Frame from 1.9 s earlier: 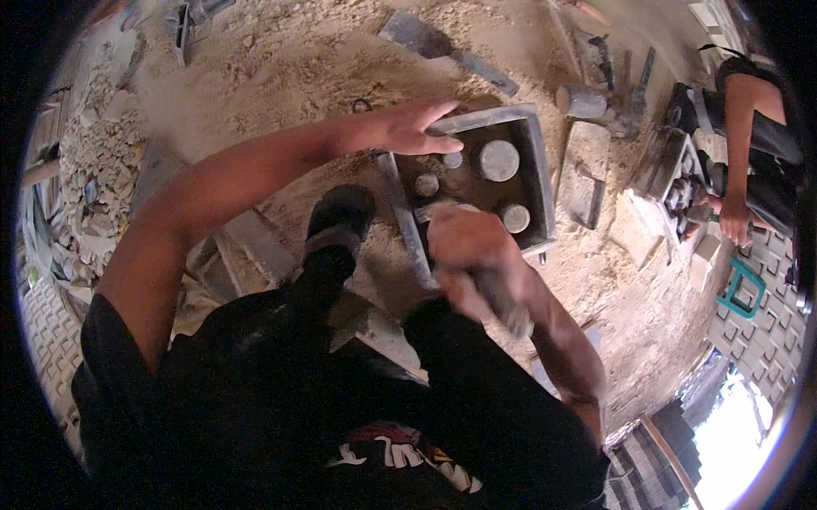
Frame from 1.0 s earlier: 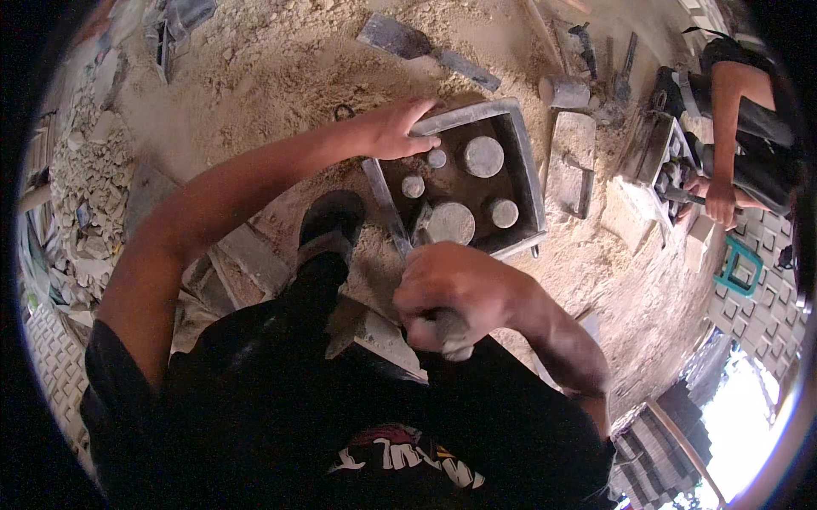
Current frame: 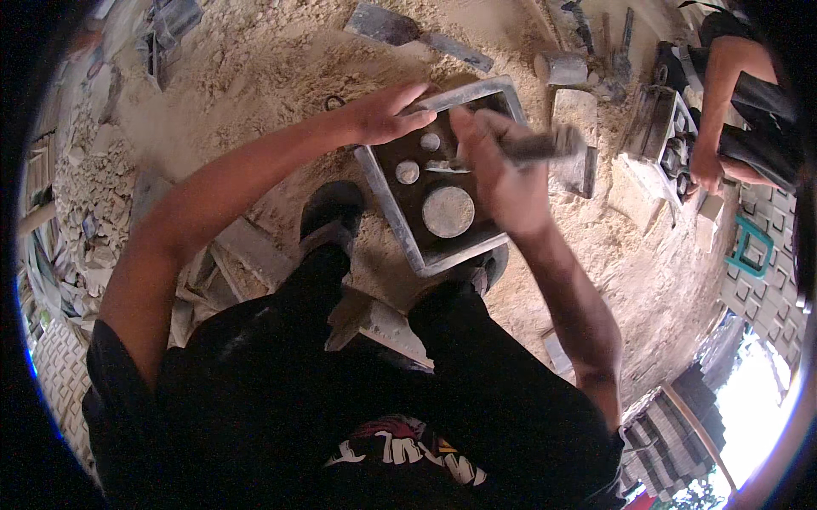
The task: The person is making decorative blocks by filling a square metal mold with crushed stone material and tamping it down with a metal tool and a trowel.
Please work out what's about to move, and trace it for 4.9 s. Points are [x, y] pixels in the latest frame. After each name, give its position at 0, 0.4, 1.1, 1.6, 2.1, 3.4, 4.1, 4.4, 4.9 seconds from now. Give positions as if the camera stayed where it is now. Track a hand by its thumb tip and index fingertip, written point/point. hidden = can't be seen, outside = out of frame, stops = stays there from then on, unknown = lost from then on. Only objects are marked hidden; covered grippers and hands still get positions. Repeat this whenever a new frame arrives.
metal tamping tool with flat head: [508, 150] [549, 178] [559, 200] [578, 182] [585, 172] [545, 252] [607, 199] [611, 106] [542, 98]
left hand: [430, 119]/[426, 87] [431, 120]/[426, 90] [429, 121]/[427, 91] [425, 121]/[421, 87] [425, 121]/[416, 83] [431, 123]/[420, 93] [433, 103]/[434, 82] [451, 38]/[464, 43] [435, 84]/[446, 79]
right hand: [454, 126]/[459, 149] [522, 129]/[506, 161] [572, 169]/[550, 208] [562, 176]/[552, 182] [585, 143]/[573, 175] [509, 260]/[535, 258] [698, 192]/[646, 220] [715, 85]/[658, 91] [555, 60]/[536, 93]

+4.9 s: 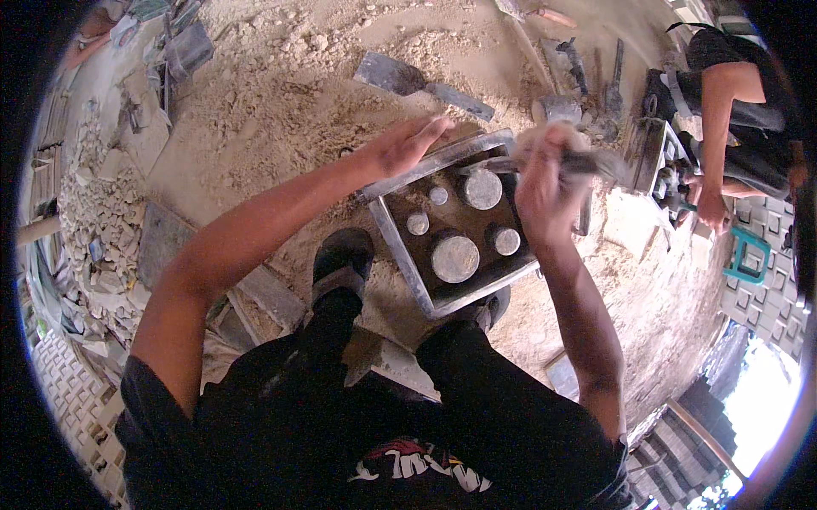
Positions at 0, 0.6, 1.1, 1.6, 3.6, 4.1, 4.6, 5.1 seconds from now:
metal tamping tool with flat head: [543, 162] [513, 142] [525, 157] [491, 157] [438, 209] [417, 301] [419, 313] [438, 245]
left hand: [441, 137]/[450, 131] [432, 135]/[436, 149] [431, 139]/[435, 151] [386, 100]/[409, 117] [391, 126]/[416, 137] [393, 132]/[415, 148] [396, 136]/[415, 147] [393, 142]/[406, 148]
right hand: [555, 127]/[537, 156] [513, 107]/[505, 141] [493, 127]/[491, 157] [448, 132]/[453, 139] [395, 235]/[402, 227] [414, 355]/[418, 334] [415, 380]/[414, 361] [375, 242]/[410, 247]

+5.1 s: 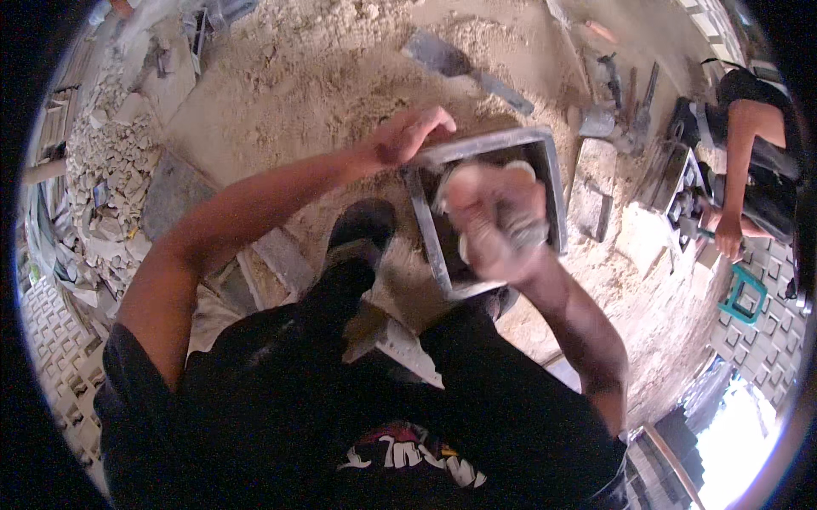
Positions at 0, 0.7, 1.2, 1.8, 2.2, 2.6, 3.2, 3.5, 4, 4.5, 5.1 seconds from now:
metal tamping tool with flat head: [498, 219] [537, 155] [526, 160] [562, 166] [569, 192] [565, 185] [563, 204] [577, 217] [577, 237] [552, 236] [512, 240]
left hand: [443, 118]/[452, 127] [446, 111]/[452, 126] [453, 114]/[455, 125] [457, 123]/[465, 127] [486, 153]/[489, 138] [489, 170]/[499, 144] [497, 151]/[498, 131] [479, 163]/[488, 129] [474, 174]/[477, 123] [478, 144]/[474, 124] [466, 139]/[464, 130]
right hand: [438, 205]/[465, 218] [533, 151]/[523, 151] [492, 147]/[498, 159] [580, 142]/[559, 150] [603, 200]/[575, 177] [613, 149]/[575, 175] [625, 182]/[585, 208] [649, 213]/[606, 229] [637, 228]/[599, 245] [598, 213]/[561, 245] [493, 243]/[506, 253]

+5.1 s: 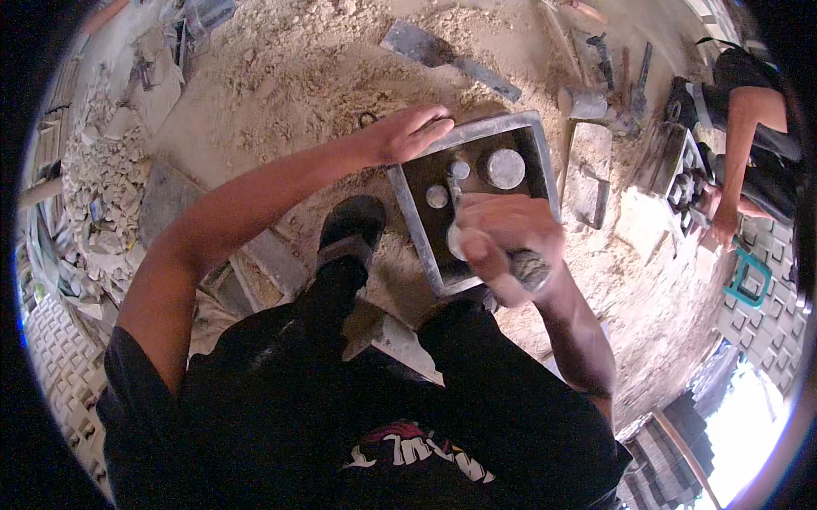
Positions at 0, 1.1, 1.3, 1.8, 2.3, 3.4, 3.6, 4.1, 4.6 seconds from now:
metal tamping tool with flat head: [492, 232] [498, 236] [492, 246] [464, 279] [457, 282] [476, 328] [500, 318] [701, 330] [638, 259]
left hand: [449, 129]/[448, 119] [445, 132]/[433, 139] [446, 133]/[434, 142] [452, 153]/[462, 120] [446, 187]/[462, 120] [451, 194]/[475, 140] [451, 187]/[479, 143] [659, 287]/[615, 243] [591, 235]/[584, 180]
right hand: [470, 237]/[487, 246] [481, 236]/[492, 237] [474, 248]/[480, 254] [450, 318]/[470, 327] [430, 329]/[466, 335] [452, 392]/[480, 385] [483, 339]/[502, 341] unknown

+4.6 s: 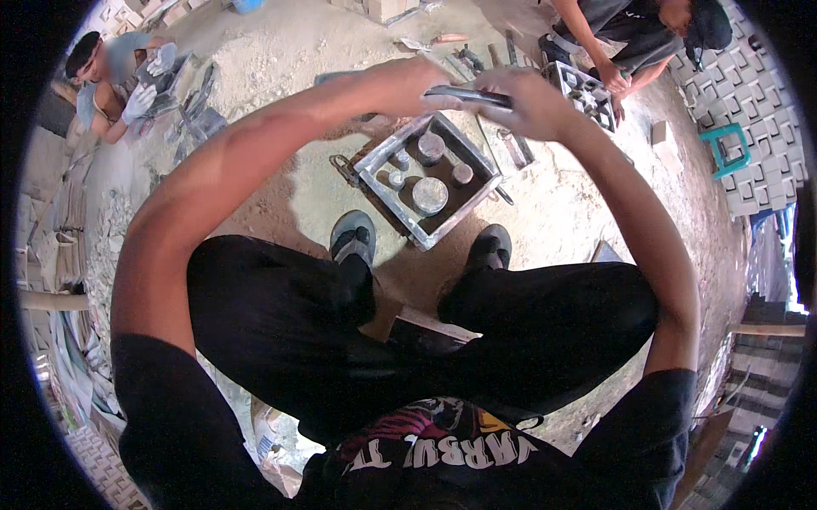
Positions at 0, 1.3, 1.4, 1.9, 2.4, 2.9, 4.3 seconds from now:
metal tamping tool with flat head: [479, 97] [472, 152] [478, 158] [474, 157] [476, 148] stops
flat-bladed trowel: [338, 82] [338, 82] [338, 82] [338, 82] [369, 80] [359, 95] [305, 78]
left hand: [452, 108]/[437, 95] [430, 140]/[431, 111] [432, 147]/[434, 115] [424, 146]/[426, 116] [346, 116]/[342, 108] [337, 125]/[331, 112] [295, 120]/[286, 122]
right hand: [478, 104]/[487, 88] [476, 164]/[490, 167] [477, 170]/[490, 169] [479, 167]/[484, 151] [437, 115]/[436, 101] [395, 123]/[397, 110] [347, 113]/[354, 106]

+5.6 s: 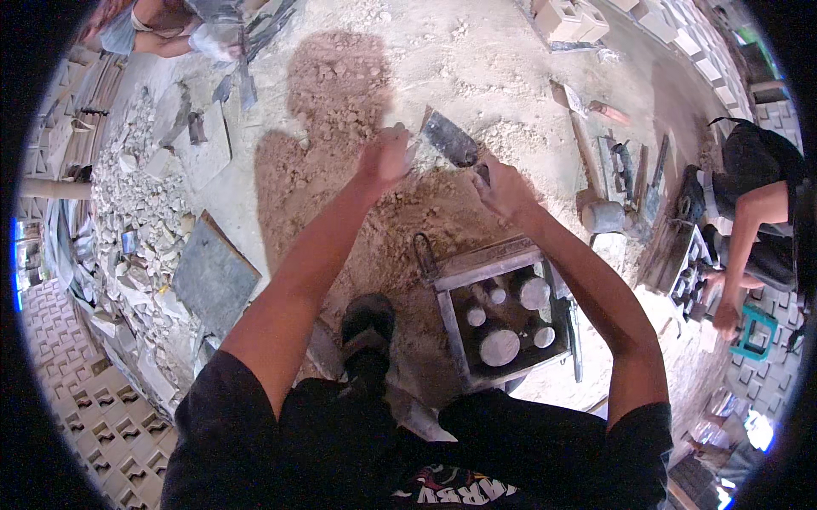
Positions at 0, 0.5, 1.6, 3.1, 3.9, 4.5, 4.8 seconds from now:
flat-bladed trowel: [465, 153] [465, 160] [353, 153] [474, 165] [474, 166] [475, 170] [472, 173]
left hand: [412, 149]/[405, 131] [402, 151]/[390, 153] [326, 165]/[313, 163] [402, 178]/[390, 179] [416, 170]/[409, 174] [413, 166]/[414, 178] [398, 158]/[399, 178]
right hand: [473, 174]/[484, 165] [479, 184]/[489, 173] [373, 164]/[389, 158] [492, 187]/[503, 176] [495, 191]/[504, 181] stops

